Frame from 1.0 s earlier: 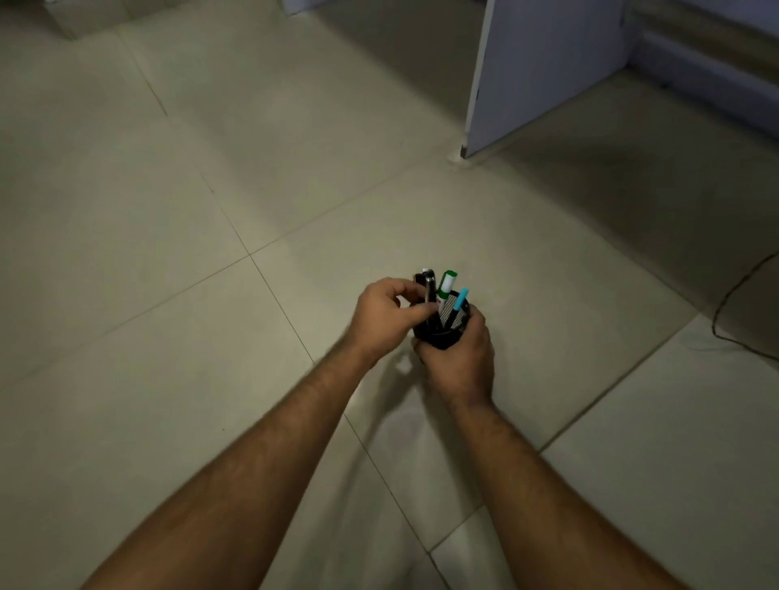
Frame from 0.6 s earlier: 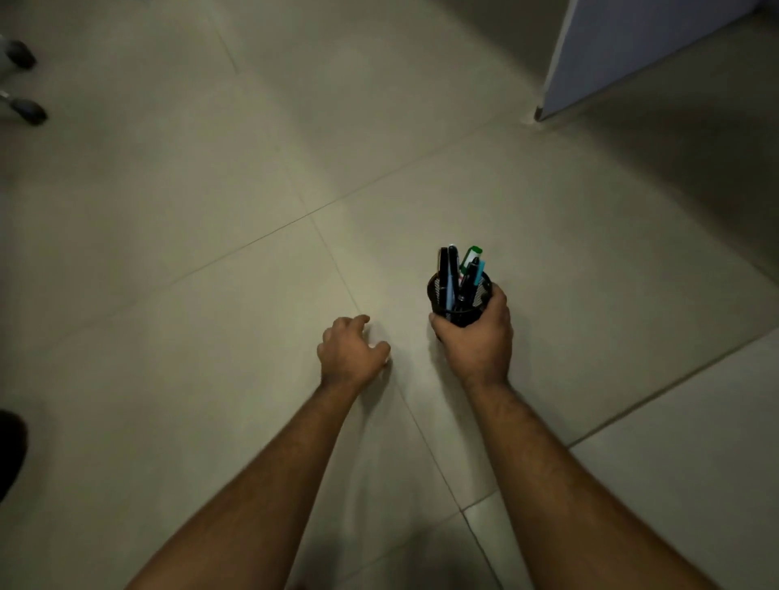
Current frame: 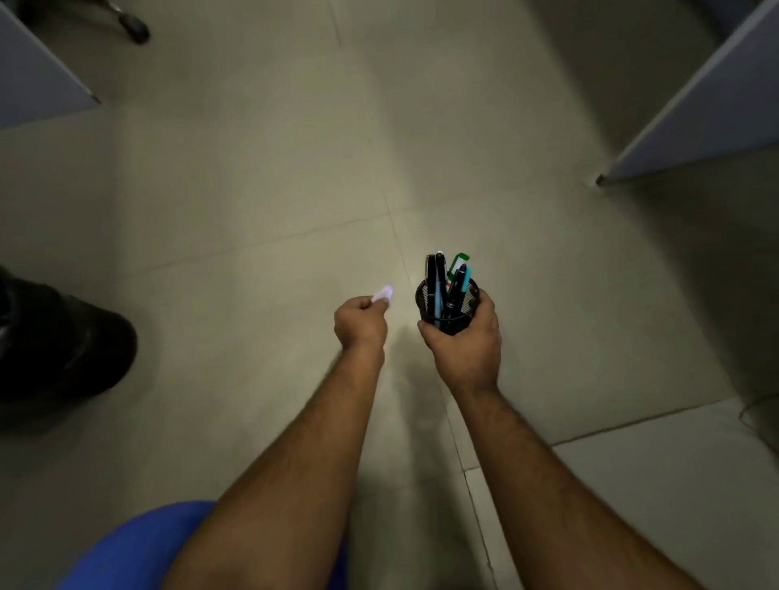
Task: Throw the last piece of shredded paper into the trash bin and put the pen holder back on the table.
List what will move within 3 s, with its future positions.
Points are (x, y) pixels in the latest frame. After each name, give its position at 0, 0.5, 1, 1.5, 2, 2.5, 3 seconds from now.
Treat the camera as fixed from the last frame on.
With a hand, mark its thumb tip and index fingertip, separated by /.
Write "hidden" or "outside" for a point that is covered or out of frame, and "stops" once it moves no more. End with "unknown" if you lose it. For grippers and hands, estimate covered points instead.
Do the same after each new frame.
black mesh pen holder with pens: (448, 304) outside outside outside hidden hidden hidden
white paper scrap: (383, 294) outside hidden hidden hidden hidden hidden
left hand: (391, 295)/(385, 308) outside outside outside unknown
right hand: (418, 323)/(465, 291) outside/(12, 178) outside outside unknown

